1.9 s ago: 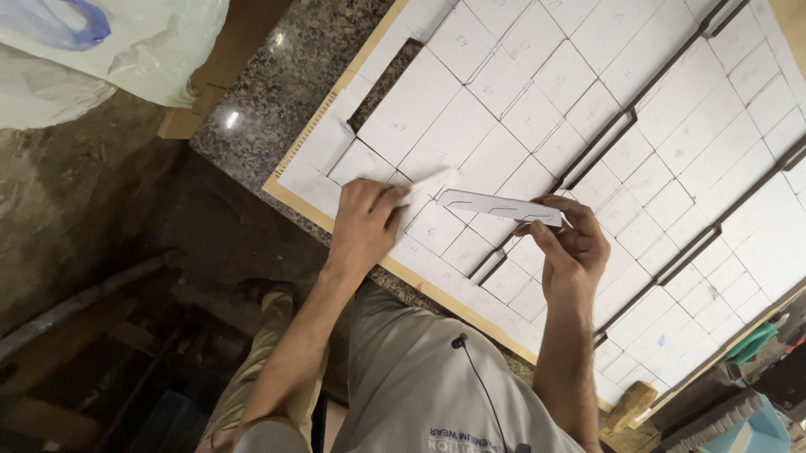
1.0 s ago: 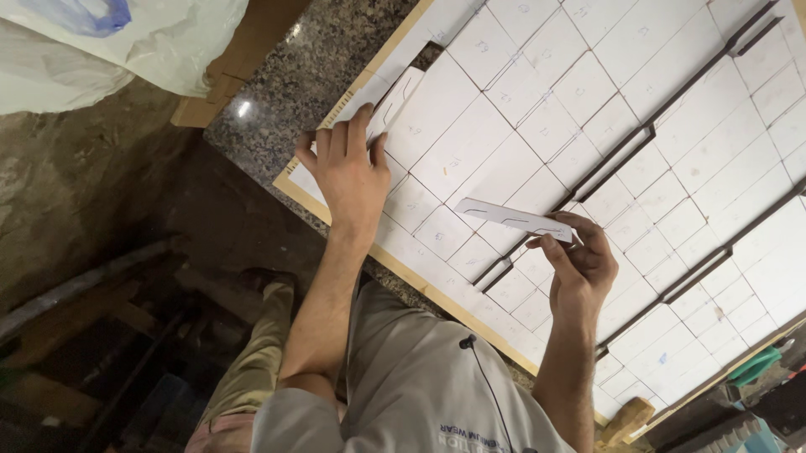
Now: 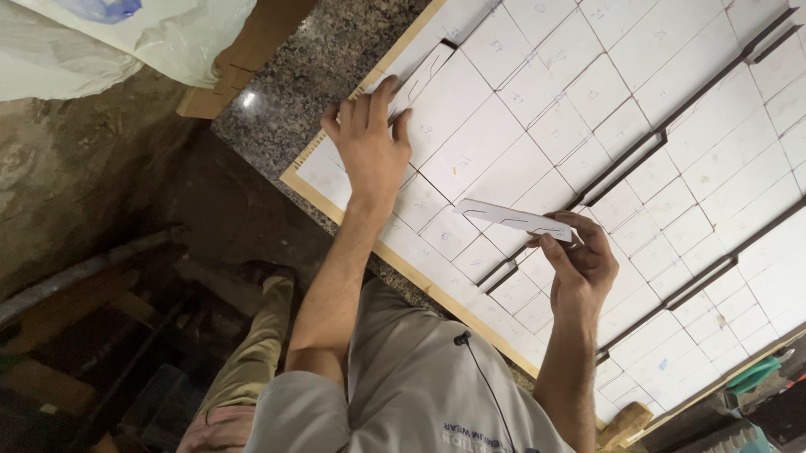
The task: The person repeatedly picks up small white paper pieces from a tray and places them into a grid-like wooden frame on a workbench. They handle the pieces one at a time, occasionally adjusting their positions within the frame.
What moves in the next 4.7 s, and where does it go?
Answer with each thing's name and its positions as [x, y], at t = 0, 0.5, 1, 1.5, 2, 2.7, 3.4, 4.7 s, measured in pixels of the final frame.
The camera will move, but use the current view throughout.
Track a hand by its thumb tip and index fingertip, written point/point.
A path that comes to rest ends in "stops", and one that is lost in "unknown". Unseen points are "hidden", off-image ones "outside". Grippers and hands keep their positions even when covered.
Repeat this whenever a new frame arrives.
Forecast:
white marked wooden strip: [421, 77] [425, 78] [497, 49] [499, 78] [502, 81] [505, 84] [510, 97] [515, 102]
white marked wooden strip: [514, 219] [515, 216] [517, 207] [515, 199] [517, 197] [516, 194] [516, 192] [446, 74]
left hand: [409, 112]/[389, 78] [409, 116]/[391, 89] [472, 81]/[458, 48] [471, 85]/[468, 58] [474, 87]/[472, 57] [486, 95]/[471, 41] [497, 121]/[498, 72] [431, 111]/[422, 84]
right hand: [547, 237]/[558, 220] [548, 234]/[560, 217] [549, 225]/[559, 207] [545, 216]/[556, 196] [549, 214]/[559, 194] [547, 210]/[556, 190] [548, 208]/[558, 187] [553, 204]/[551, 191]

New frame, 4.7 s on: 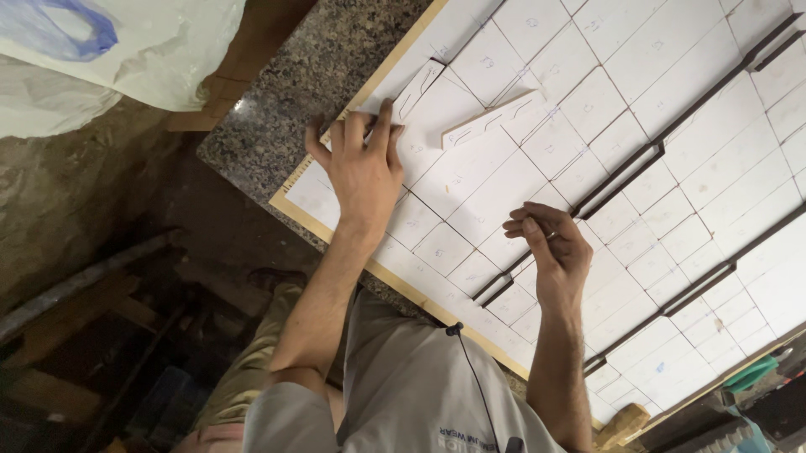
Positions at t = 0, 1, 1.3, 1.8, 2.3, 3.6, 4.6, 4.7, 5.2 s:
white marked wooden strip: [491, 120] [491, 120] [491, 120] [491, 120] [491, 120] [491, 120] [485, 165] stops
white marked wooden strip: [413, 93] [405, 105] [409, 96] [404, 93] [402, 90] [400, 93] [376, 91] [375, 91] [367, 92]
left hand: [400, 131]/[389, 105] [384, 157]/[368, 134] [396, 141]/[376, 116] [385, 133]/[371, 117] [384, 133]/[371, 117] [398, 132]/[385, 103] [448, 47]/[447, 33] [412, 46]/[419, 29] [167, 58]/[85, 15]
right hand: [529, 221]/[526, 207] [493, 221]/[487, 209] [491, 221]/[485, 211] [495, 218]/[489, 209] [489, 220]/[485, 210] [408, 203]/[403, 175] [480, 213]/[468, 176] [479, 210]/[467, 176] [480, 205]/[465, 175]

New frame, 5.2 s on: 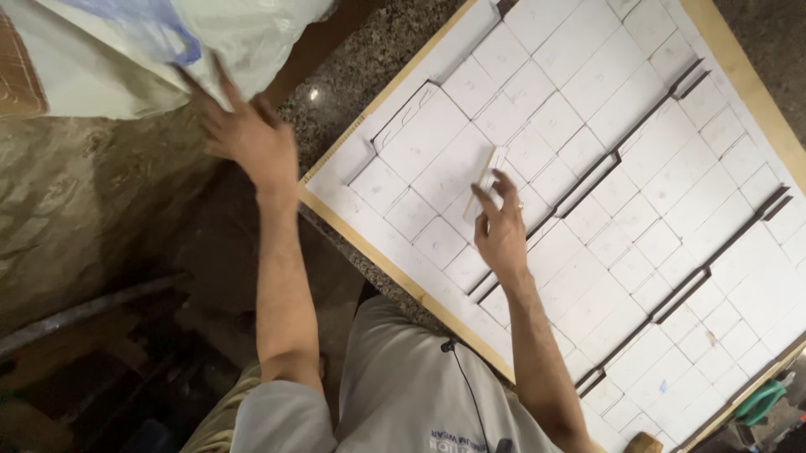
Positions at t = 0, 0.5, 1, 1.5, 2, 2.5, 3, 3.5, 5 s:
white marked wooden strip: [485, 181] [501, 162] [503, 86] [505, 13] [502, 16] [503, 11] outside outside outside
brown wooden block: [644, 444] hidden hidden hidden hidden hidden hidden hidden outside
left hand: [255, 95]/[214, 60] [314, 102]/[292, 87] [310, 104]/[285, 90] [308, 111]/[290, 99] [307, 112]/[288, 101] [305, 107]/[286, 97] [304, 87]/[280, 74] [295, 77]/[272, 58] [461, 333]/[467, 315]
right hand: [486, 213]/[473, 187] [500, 146]/[529, 121] [535, 66]/[514, 62] outside outside [527, 37]/outside [513, 31]/outside [472, 81]/[472, 59] [590, 433]/[626, 441]

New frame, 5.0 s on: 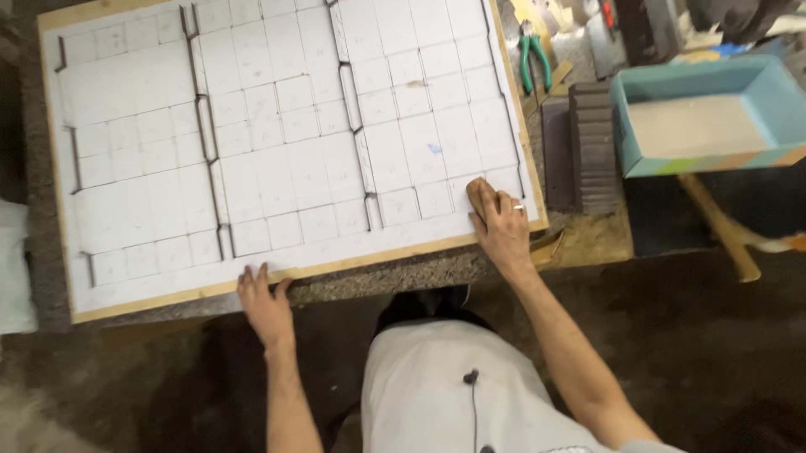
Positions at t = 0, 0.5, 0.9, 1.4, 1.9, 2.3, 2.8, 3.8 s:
brown wooden block: [482, 201] [486, 216] [489, 220] [503, 196] [570, 178] [572, 185] [565, 185] [558, 184]
left hand: [287, 280]/[264, 267] [282, 279]/[268, 268] [281, 274]/[264, 261] [303, 281]/[284, 267] [367, 284]/[361, 276] [438, 303]/[431, 294] [448, 302]/[442, 293] [428, 269]/[395, 254]
right hand: [471, 215]/[484, 184] [482, 235]/[494, 205] [483, 233]/[495, 203] [499, 221]/[516, 186] [573, 202]/[589, 176] [571, 221]/[578, 201] [567, 218]/[572, 195] [557, 216]/[564, 194]

